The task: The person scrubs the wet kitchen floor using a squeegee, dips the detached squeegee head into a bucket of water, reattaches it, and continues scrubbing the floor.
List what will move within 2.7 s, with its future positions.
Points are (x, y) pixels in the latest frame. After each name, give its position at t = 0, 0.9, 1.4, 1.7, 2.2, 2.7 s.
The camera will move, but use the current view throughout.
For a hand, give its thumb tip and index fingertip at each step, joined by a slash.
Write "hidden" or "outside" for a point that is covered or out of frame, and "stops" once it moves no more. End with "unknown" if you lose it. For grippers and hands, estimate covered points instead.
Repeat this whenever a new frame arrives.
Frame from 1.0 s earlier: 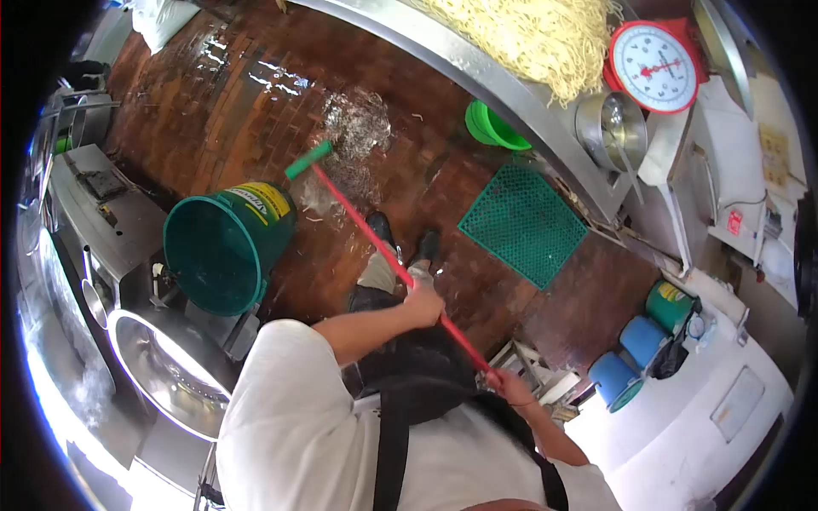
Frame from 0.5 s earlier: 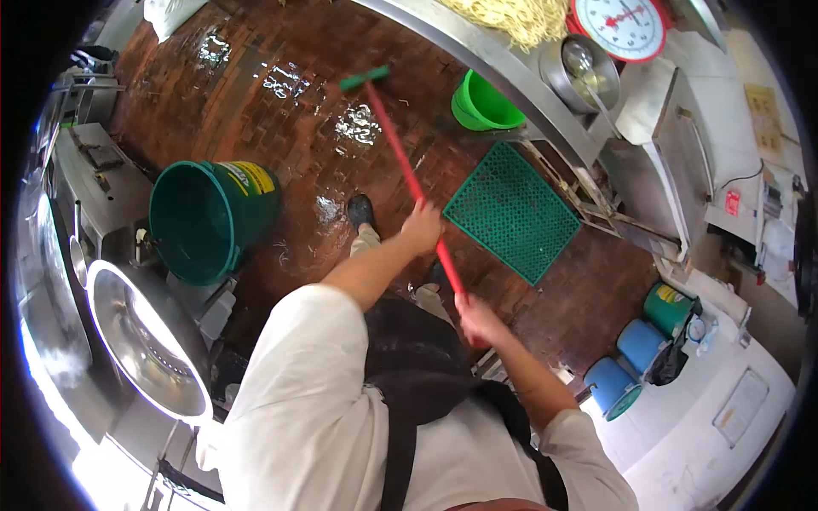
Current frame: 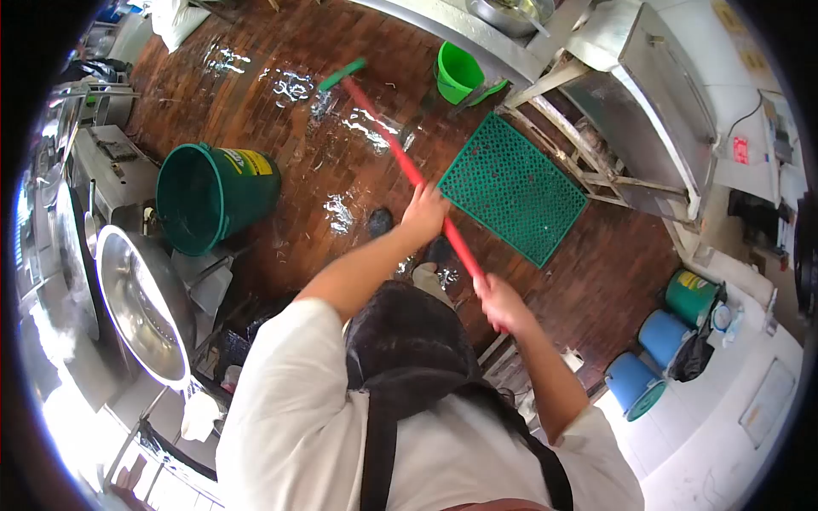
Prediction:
red-handled squeegee with green head: (415, 181) (462, 188) (333, 253) (413, 215) (305, 294) (423, 257)
left hand: (441, 220)/(442, 210) (541, 222)/(529, 215) (375, 251)/(367, 252) (478, 221)/(473, 219) (338, 286)/(332, 288) (501, 264)/(493, 259)
right hand: (476, 275)/(479, 293) (605, 247)/(610, 244) (408, 259)/(416, 255) (548, 236)/(541, 226) (370, 299)/(369, 295) (554, 300)/(547, 281)

